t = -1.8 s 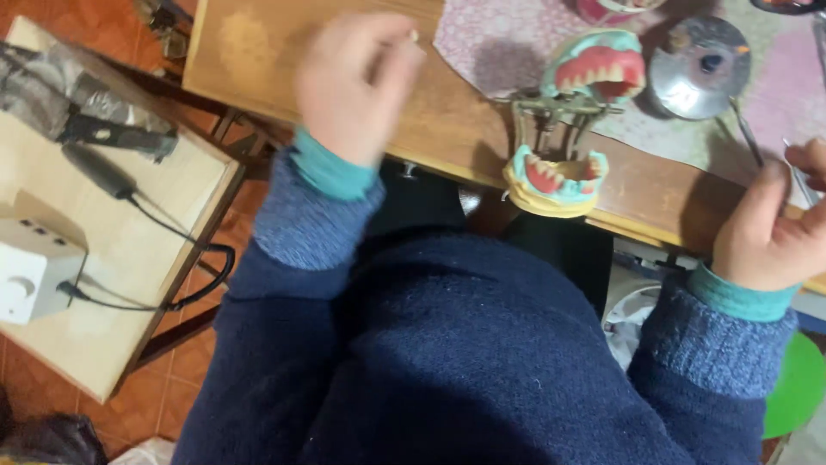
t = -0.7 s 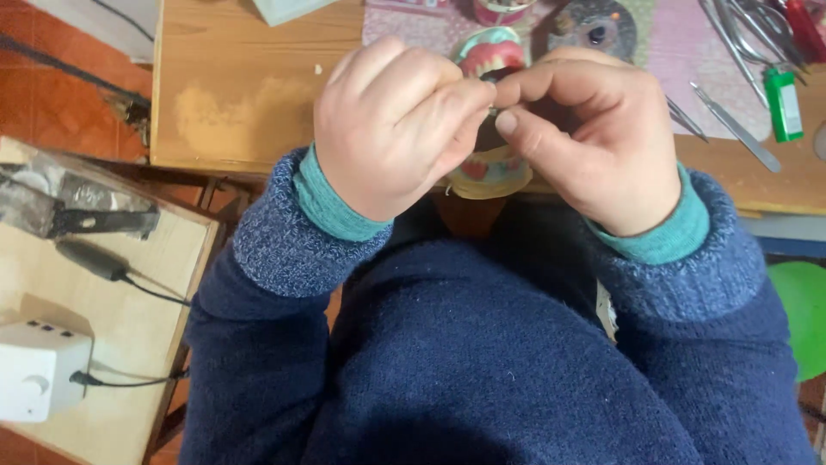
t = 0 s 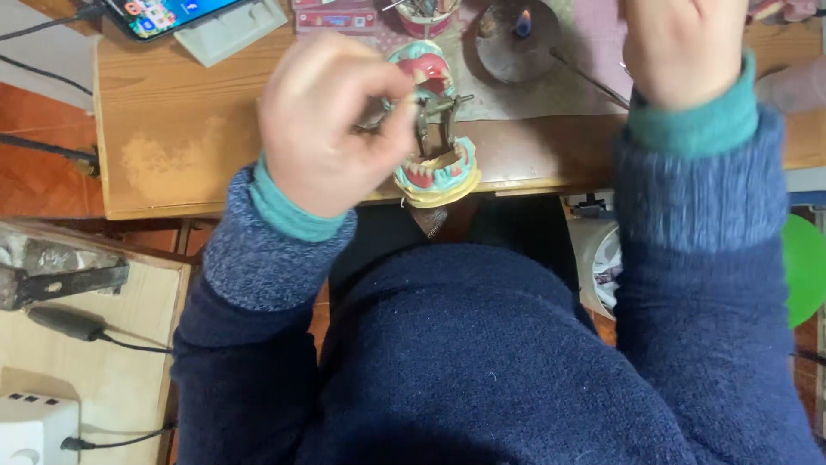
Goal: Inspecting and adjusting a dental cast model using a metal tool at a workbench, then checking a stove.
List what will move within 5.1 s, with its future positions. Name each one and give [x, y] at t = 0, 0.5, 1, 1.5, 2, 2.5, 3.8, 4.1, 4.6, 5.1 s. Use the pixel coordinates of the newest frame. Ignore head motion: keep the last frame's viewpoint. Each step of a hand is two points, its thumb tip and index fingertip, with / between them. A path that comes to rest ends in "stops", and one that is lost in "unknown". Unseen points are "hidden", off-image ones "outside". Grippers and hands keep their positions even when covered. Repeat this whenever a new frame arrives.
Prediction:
dental cast model on hinged articulator: [434, 127] [434, 127] [434, 127] [428, 132] [433, 162] [436, 171] stops
small artificial tooth: [412, 98] [403, 97] [422, 115] [439, 131] [454, 146] [452, 158] stops
left hand: [410, 102]/[400, 93] [395, 101]/[382, 96] [450, 197]/[447, 182] [438, 117]/[402, 12] [453, 138]/[439, 72] [458, 151]/[440, 90] stops

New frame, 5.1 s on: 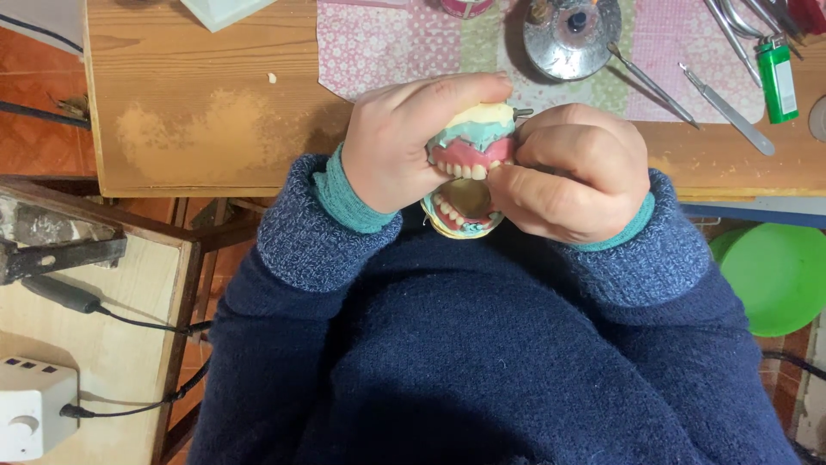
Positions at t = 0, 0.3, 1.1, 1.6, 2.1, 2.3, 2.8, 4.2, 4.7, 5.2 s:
dental cast model on hinged articulator: [469, 172] [469, 170] [469, 170] [468, 156] [466, 119] [464, 132] [463, 166] [456, 133] [459, 134] [466, 128]
small artificial tooth: [494, 165] [493, 165] [496, 166] [495, 145] [483, 60] [484, 102] [479, 166] [468, 89] [474, 96] [534, 121]
left hand: [503, 158]/[493, 89] [500, 154]/[493, 86] [500, 149]/[493, 86] [503, 143]/[496, 64] [480, 100]/[462, 29] [448, 105]/[468, 41] [451, 170]/[476, 102] [430, 97]/[451, 48] [440, 96]/[450, 52] [469, 129]/[455, 36]
right hand: [484, 167]/[501, 173] [483, 160]/[511, 170] [484, 167]/[506, 171] [494, 176]/[542, 148] [458, 215]/[530, 62] [457, 212]/[523, 69] [446, 223]/[501, 108] [502, 145]/[521, 108] [497, 104]/[490, 89] [576, 137]/[571, 128]

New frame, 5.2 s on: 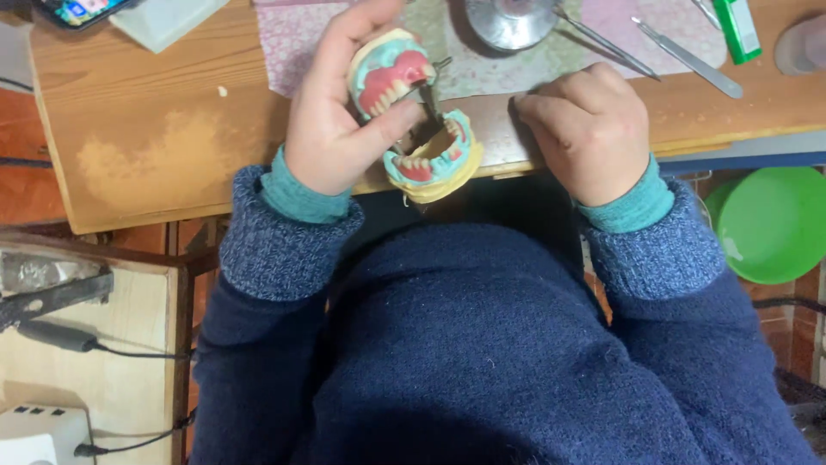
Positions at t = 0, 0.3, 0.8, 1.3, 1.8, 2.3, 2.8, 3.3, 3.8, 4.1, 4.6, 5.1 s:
small artificial tooth: [489, 99] [522, 107] stops
double-ended metal wax spatula: [608, 45] [610, 41] hidden hidden hidden [468, 53] [461, 74] [463, 76] [479, 60] [489, 51] [504, 36] [473, 70]
left hand: [419, 116]/[388, 25] [395, 84]/[378, 16] [401, 74]/[378, 22] [394, 79]/[370, 30] [396, 82]/[363, 34] stops
right hand: [533, 110]/[525, 102] [633, 78]/[621, 64] [618, 13]/outside outside outside [521, 46]/[504, 43] [501, 70]/[497, 64] [498, 77]/[495, 65] outside outside [542, 20]/[527, 22] [500, 70]/[498, 67]

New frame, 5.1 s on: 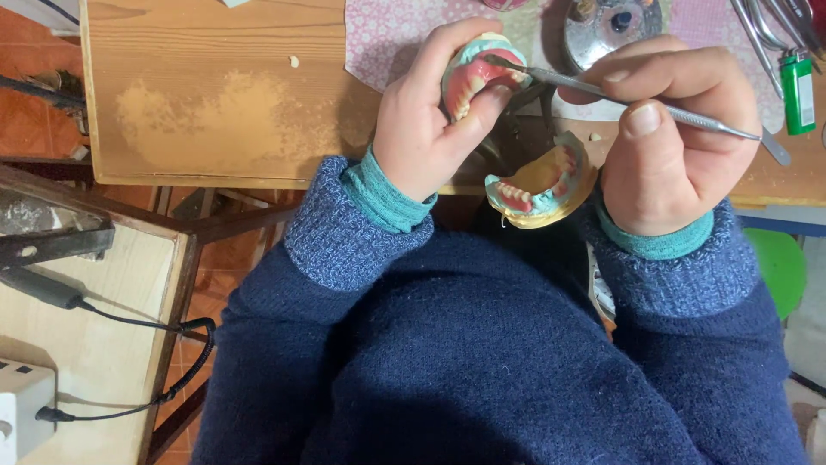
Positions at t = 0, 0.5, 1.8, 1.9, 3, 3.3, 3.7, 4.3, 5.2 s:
double-ended metal wax spatula: [623, 98] [624, 103] hidden hidden [695, 70] [685, 71] stops
right hand: [642, 102]/[628, 97] [637, 111]/[634, 91] [804, 52]/[767, 42] outside/[796, 21] [704, 99]/[704, 93] [683, 119]/[698, 124] [629, 134]/[654, 124] stops

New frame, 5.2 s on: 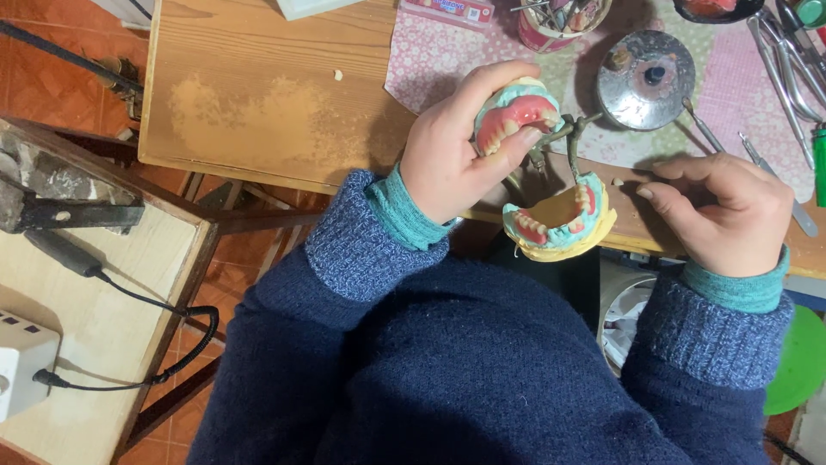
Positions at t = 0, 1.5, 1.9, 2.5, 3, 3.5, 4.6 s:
small artificial tooth: [617, 182] [617, 182] [617, 182] [617, 182] hidden hidden [547, 152]
left hand: [532, 136]/[525, 77] [532, 136]/[522, 78] [532, 136]/[523, 77] [540, 142]/[532, 83] [541, 147]/[543, 88] [532, 157]/[538, 90] [538, 164]/[541, 87]
right hand: [648, 183]/[672, 176] [648, 183]/[670, 179] [646, 183]/[671, 177] [659, 177]/[673, 176] [621, 191]/[622, 175] [622, 172]/[636, 157] [538, 167]/[559, 161]

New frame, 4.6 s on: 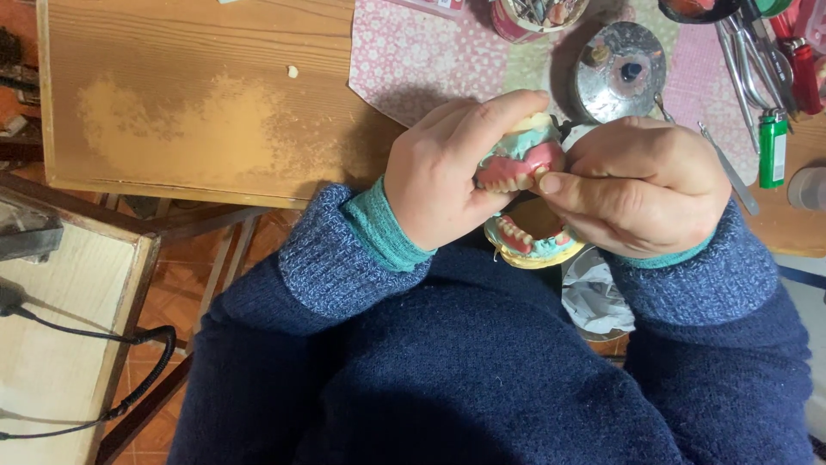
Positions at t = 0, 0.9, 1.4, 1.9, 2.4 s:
small artificial tooth: [541, 172] [539, 172] [538, 175] [539, 175] [548, 151]
left hand: [524, 173]/[533, 101] [525, 172]/[532, 101] [520, 171]/[533, 101] [523, 177]/[534, 102] [524, 154]/[538, 85]
right hand: [530, 185]/[556, 186] [543, 187]/[560, 175] [543, 190]/[548, 182] [538, 185]/[548, 178] [610, 187]/[668, 176]

